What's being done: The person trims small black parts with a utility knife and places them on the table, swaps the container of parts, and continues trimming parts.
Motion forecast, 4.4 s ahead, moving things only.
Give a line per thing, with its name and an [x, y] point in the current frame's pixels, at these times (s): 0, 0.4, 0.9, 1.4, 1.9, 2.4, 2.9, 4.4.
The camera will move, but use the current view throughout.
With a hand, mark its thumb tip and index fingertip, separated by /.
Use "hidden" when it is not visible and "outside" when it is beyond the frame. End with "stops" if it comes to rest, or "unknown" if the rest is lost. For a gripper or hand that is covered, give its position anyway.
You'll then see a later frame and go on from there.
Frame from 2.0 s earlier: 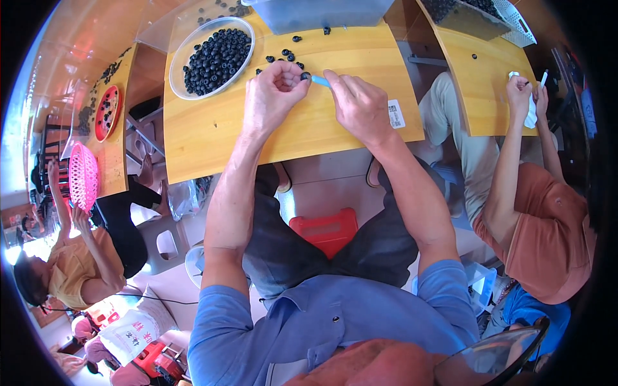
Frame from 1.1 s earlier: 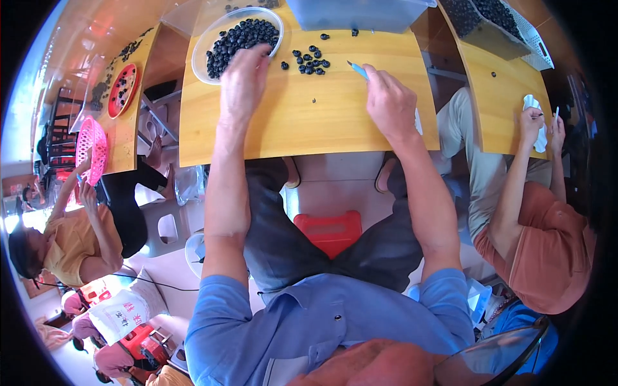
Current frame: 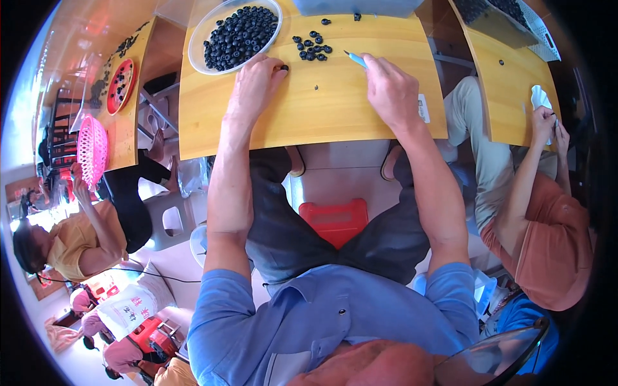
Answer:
blue utility knife: [358, 60] [358, 61] [364, 59] [364, 62] [360, 65] [368, 55] stops
small black part: [284, 68] [311, 57] [349, 64] [346, 58] [345, 58] [336, 54] hidden hidden
left hand: [283, 72]/[281, 65] [310, 65]/[305, 56] [344, 72]/[343, 59] [347, 66]/[341, 56] [345, 65]/[338, 55] [338, 62]/[329, 52] [279, 43]/[275, 25] [354, 70]/[349, 61]
right hand: [369, 68]/[366, 57] [360, 69]/[357, 56] [355, 65]/[348, 60] [373, 70]/[371, 57] [374, 72]/[370, 58] [382, 68]/[377, 54] [383, 66]/[380, 56] [361, 66]/[356, 58]

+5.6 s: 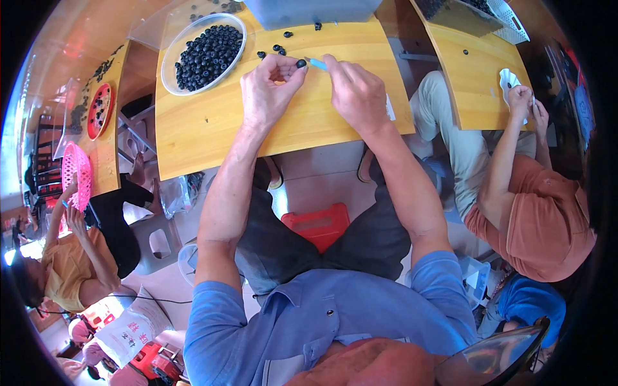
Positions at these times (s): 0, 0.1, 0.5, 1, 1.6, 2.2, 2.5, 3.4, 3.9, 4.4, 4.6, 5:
blue utility knife: [319, 65] [331, 57] [332, 59] [333, 62] [328, 65] [321, 66] [316, 71] [327, 63] [325, 65] [324, 66] [322, 68] [317, 73]
small black part: [301, 64] [295, 62] [195, 66] hidden hidden hidden hidden hidden hidden hidden hidden hidden
small black part: hidden hidden [280, 69] [283, 73] [283, 80] [296, 66] [299, 65] hidden hidden hidden hidden hidden
small black part: hidden hidden [267, 68] [267, 68] [267, 68] [267, 68] [267, 68] [267, 68] [270, 70] [275, 76] [276, 78] [281, 72]
left hand: [303, 69]/[293, 64] [297, 67]/[287, 63] [201, 60]/[191, 48] [275, 79]/[286, 68] [283, 82]/[280, 76] [298, 73]/[291, 66] [301, 70]/[293, 64] [195, 53]/[184, 46] [272, 74]/[272, 65] [276, 79]/[269, 75] [279, 82]/[274, 77] [283, 78]/[278, 71]
right hand: [337, 74]/[329, 58] [347, 68]/[340, 54] [341, 67]/[341, 57] [343, 69]/[343, 64] [337, 74]/[336, 67] [328, 75]/[327, 63] [329, 77]/[323, 65] [341, 71]/[337, 61] [338, 72]/[336, 66] [335, 73]/[334, 65] [334, 75]/[331, 67] [328, 78]/[325, 70]

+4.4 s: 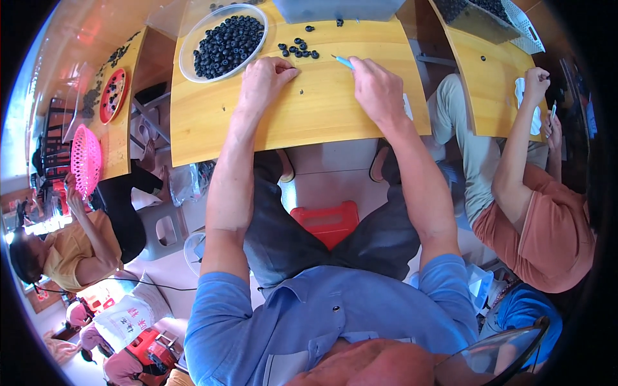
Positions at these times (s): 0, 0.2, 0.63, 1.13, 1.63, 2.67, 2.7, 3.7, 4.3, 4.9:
blue utility knife: [345, 62] [342, 64] [337, 68] [334, 70] [342, 63] [351, 56] [351, 56] [349, 61] [350, 59] [358, 57]
small black part: [294, 68] [296, 71] [301, 65] [318, 65] [321, 59] hidden hidden hidden hidden hidden
small black part: hidden hidden hidden hidden hidden [274, 53] [273, 52] [299, 59] [337, 71] [339, 69]
left hand: [295, 72]/[288, 67] [298, 75]/[293, 70] [303, 71]/[298, 64] [322, 70]/[313, 62] [320, 65]/[313, 55] [281, 57]/[281, 47] [279, 57]/[280, 47] [302, 67]/[297, 59] [338, 78]/[335, 66] [339, 72]/[335, 65]
right hand: [355, 70]/[354, 61] [354, 72]/[352, 63] [347, 74]/[346, 66] [348, 74]/[344, 64] [356, 72]/[351, 61] [363, 65]/[361, 59] [364, 65]/[362, 59] [348, 71]/[349, 61] [342, 69]/[336, 60] [348, 67]/[345, 57]

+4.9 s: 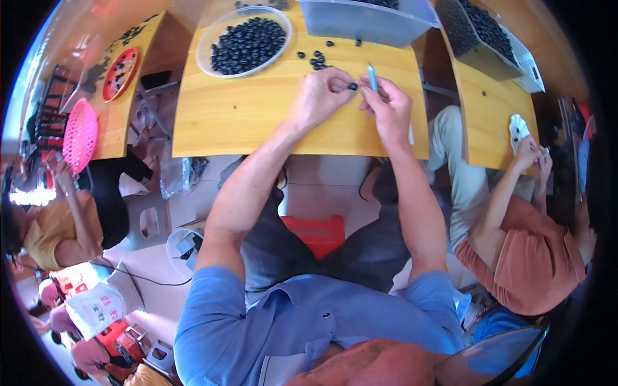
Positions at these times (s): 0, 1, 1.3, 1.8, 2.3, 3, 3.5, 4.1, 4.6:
blue utility knife: [373, 79] [357, 85] [366, 76] [370, 78] [372, 81] [361, 82] [359, 82] [355, 84] [369, 79]
small black part: [352, 87] [343, 78] [324, 61] hidden hidden hidden hidden hidden hidden
small black part: hidden hidden [332, 70] [332, 70] [333, 74] [329, 77] [342, 77] [345, 77] [308, 47]
left hand: [352, 90]/[349, 83] [342, 85]/[336, 75] [325, 67]/[319, 59] [306, 62]/[317, 49] [326, 74]/[330, 68] [328, 79]/[323, 74] [341, 83]/[334, 75] [342, 84]/[337, 74] [306, 54]/[300, 44]
right hand: [362, 87]/[360, 77] [366, 91]/[365, 80] [374, 87]/[373, 76] [374, 87]/[375, 77] [376, 89]/[376, 80] [366, 92]/[367, 83] [364, 92]/[365, 81] [365, 94]/[363, 81] [377, 89]/[376, 80]

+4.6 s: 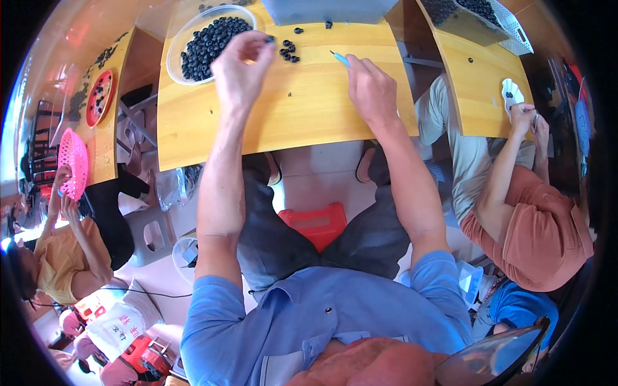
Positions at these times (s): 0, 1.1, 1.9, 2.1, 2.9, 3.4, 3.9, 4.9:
blue utility knife: [342, 60] [341, 65] [330, 65] [329, 66] [339, 59] [337, 62] [344, 59] [355, 56]
small black part: [295, 59] [305, 61] [312, 57] [314, 59] hidden hidden hidden hidden
small black part: hidden hidden hidden hidden [288, 57] [290, 61] [311, 40] hidden
left hand: [271, 46]/[263, 37] [303, 66]/[300, 55] [313, 63]/[306, 55] [314, 66]/[308, 56] [204, 43]/[192, 34] [286, 65]/[291, 57] [310, 45]/[303, 39] [289, 37]/[284, 29]
right hand: [352, 69]/[350, 61] [341, 70]/[340, 60] [339, 73]/[337, 61] [339, 72]/[337, 61] [348, 68]/[347, 59] [346, 70]/[345, 63] [351, 67]/[351, 60] [361, 65]/[361, 57]

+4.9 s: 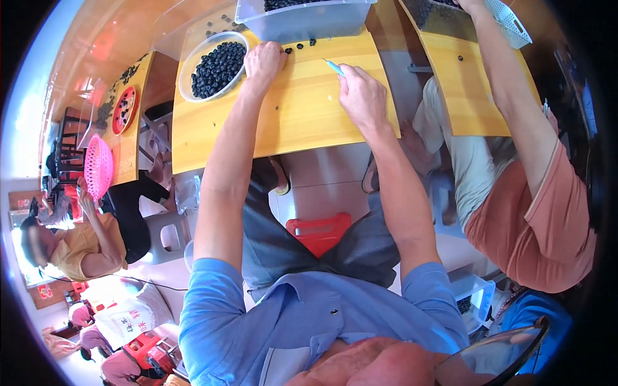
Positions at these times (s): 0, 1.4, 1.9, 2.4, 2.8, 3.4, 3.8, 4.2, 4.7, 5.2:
blue utility knife: [335, 68] [310, 70] [306, 79] [304, 82] [314, 76] [329, 78] [332, 84] [316, 86] [319, 82] [305, 86]
small black part: hidden [295, 82] [288, 83] [290, 80] [280, 77] hidden hidden hidden hidden hidden
small black part: hidden hidden hidden hidden hidden [272, 71] [282, 72] [295, 72] [289, 67] [294, 80]
left hand: [283, 56]/[279, 49] [298, 88]/[295, 80] [292, 88]/[289, 82] [295, 85]/[291, 80] [284, 81]/[280, 75] [262, 73]/[261, 64] [284, 75]/[280, 71] [299, 77]/[299, 69] [293, 68]/[290, 64] [299, 83]/[294, 76]
right hand: [341, 76]/[341, 68] [303, 81]/[300, 76] [310, 85]/[306, 76] [315, 85]/[309, 77] [322, 82]/[321, 75] [333, 85]/[330, 72] [336, 91]/[332, 78] [321, 94]/[313, 79] [326, 90]/[317, 75] [321, 93]/[309, 77]

